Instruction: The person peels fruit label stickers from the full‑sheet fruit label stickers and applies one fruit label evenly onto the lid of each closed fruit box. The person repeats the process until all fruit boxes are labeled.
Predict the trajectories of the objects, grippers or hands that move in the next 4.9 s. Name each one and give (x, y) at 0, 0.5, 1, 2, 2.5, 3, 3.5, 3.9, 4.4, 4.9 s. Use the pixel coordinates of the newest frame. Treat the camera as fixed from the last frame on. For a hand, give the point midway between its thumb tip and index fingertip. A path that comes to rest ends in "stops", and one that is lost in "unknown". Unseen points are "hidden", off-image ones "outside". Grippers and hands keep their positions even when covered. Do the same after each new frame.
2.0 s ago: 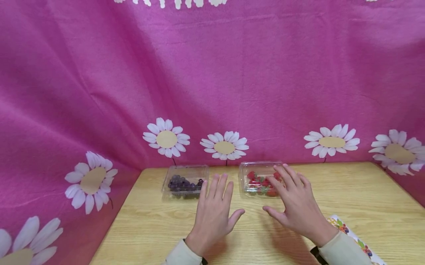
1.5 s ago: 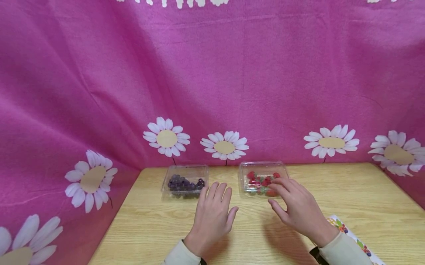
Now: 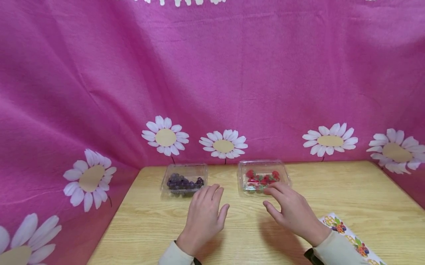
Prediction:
left hand: (228, 194) (223, 192) (214, 190) (197, 184) (186, 180) (175, 174) (166, 172) (162, 173) (165, 179) (168, 183)
right hand: (264, 195) (255, 196) (243, 194) (221, 189) (215, 189) (213, 184) (210, 182) (210, 181) (208, 182) (207, 183)

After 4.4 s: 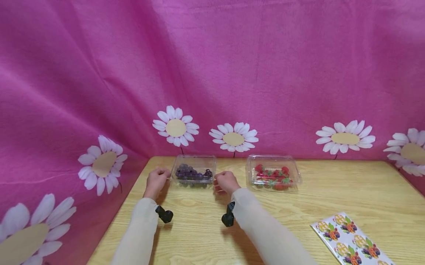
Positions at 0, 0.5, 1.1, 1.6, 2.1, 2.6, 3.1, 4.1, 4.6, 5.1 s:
clear plastic box of grapes: (194, 172) (194, 170) (194, 171) (193, 171) (195, 172) (195, 175) (200, 178) (216, 192) (228, 198) (242, 205)
left hand: (173, 170) (176, 174) (176, 174) (176, 174) (176, 176) (176, 178) (180, 181) (193, 196) (202, 203) (214, 210)
right hand: (217, 175) (216, 176) (216, 176) (215, 177) (217, 178) (219, 182) (225, 187) (244, 204) (257, 212) (272, 219)

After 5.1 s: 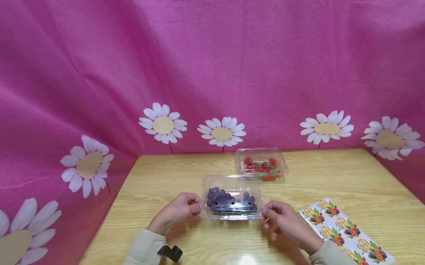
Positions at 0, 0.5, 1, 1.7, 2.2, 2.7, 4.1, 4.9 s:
clear plastic box of grapes: (232, 197) (242, 200) (242, 203) stops
left hand: (205, 205) (215, 208) (216, 211) (218, 212) (219, 211) (208, 194) (209, 189) (214, 192)
right hand: (261, 209) (271, 212) (273, 215) (274, 217) (278, 211) (294, 195) (314, 189) (319, 188)

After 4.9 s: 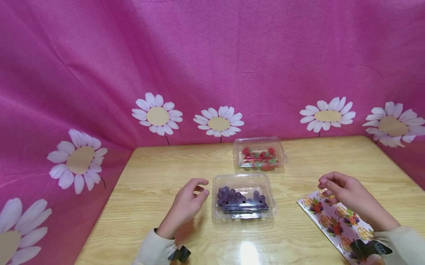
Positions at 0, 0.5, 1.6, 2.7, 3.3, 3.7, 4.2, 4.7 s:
sheet of fruit label stickers: (341, 223) (341, 223) (341, 223) (336, 223) (336, 212) (337, 206) (320, 199) hidden
single fruit label sticker: (313, 205) (313, 205) (313, 205) (309, 197) (307, 186) (306, 183) (295, 179) (281, 189)
left hand: (212, 185) (211, 186) (208, 188) (207, 186) (208, 183) (213, 180) (234, 174) (264, 181)
right hand: (318, 179) (320, 181) (317, 193) (319, 183) (315, 173) (316, 169) (309, 167) (297, 177)

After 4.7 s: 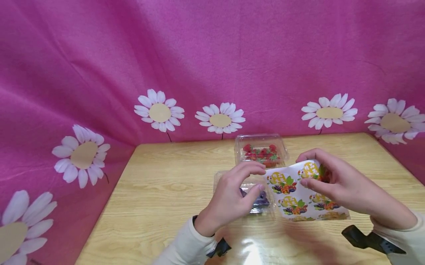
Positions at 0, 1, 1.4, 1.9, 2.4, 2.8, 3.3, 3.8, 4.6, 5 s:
sheet of fruit label stickers: (305, 191) (283, 203) (279, 204) (278, 203) (275, 203) (276, 204) (276, 201) (274, 199) (275, 202) (277, 202)
single fruit label sticker: (282, 183) (269, 193) (268, 193) (266, 189) (264, 189) (265, 190) (265, 188) (267, 186) (267, 191) (267, 194)
left hand: (265, 177) (265, 181) (266, 182) (264, 178) (260, 178) (261, 178) (262, 181) (263, 184) (263, 188) (265, 189)
right hand: (298, 172) (277, 185) (273, 184) (267, 180) (265, 180) (266, 180) (267, 179) (267, 176) (269, 179) (273, 179)

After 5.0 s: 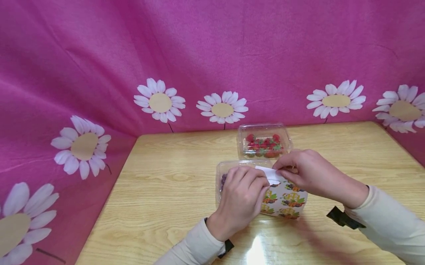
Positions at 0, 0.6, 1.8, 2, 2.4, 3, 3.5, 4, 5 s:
sheet of fruit label stickers: (280, 194) (288, 191) (291, 197) (288, 186) (298, 188) (342, 193) (340, 188) (344, 197) (344, 197)
single fruit label sticker: (270, 185) (273, 192) (274, 196) (270, 191) (261, 187) (260, 185) hidden hidden hidden
left hand: (268, 181) (273, 187) (269, 193) (264, 191) (255, 186) (253, 185) (251, 187) (251, 182) (246, 179)
right hand: (276, 170) (282, 168) (287, 166) (289, 166) (302, 166) (326, 162) (319, 153) (323, 164) (323, 158)

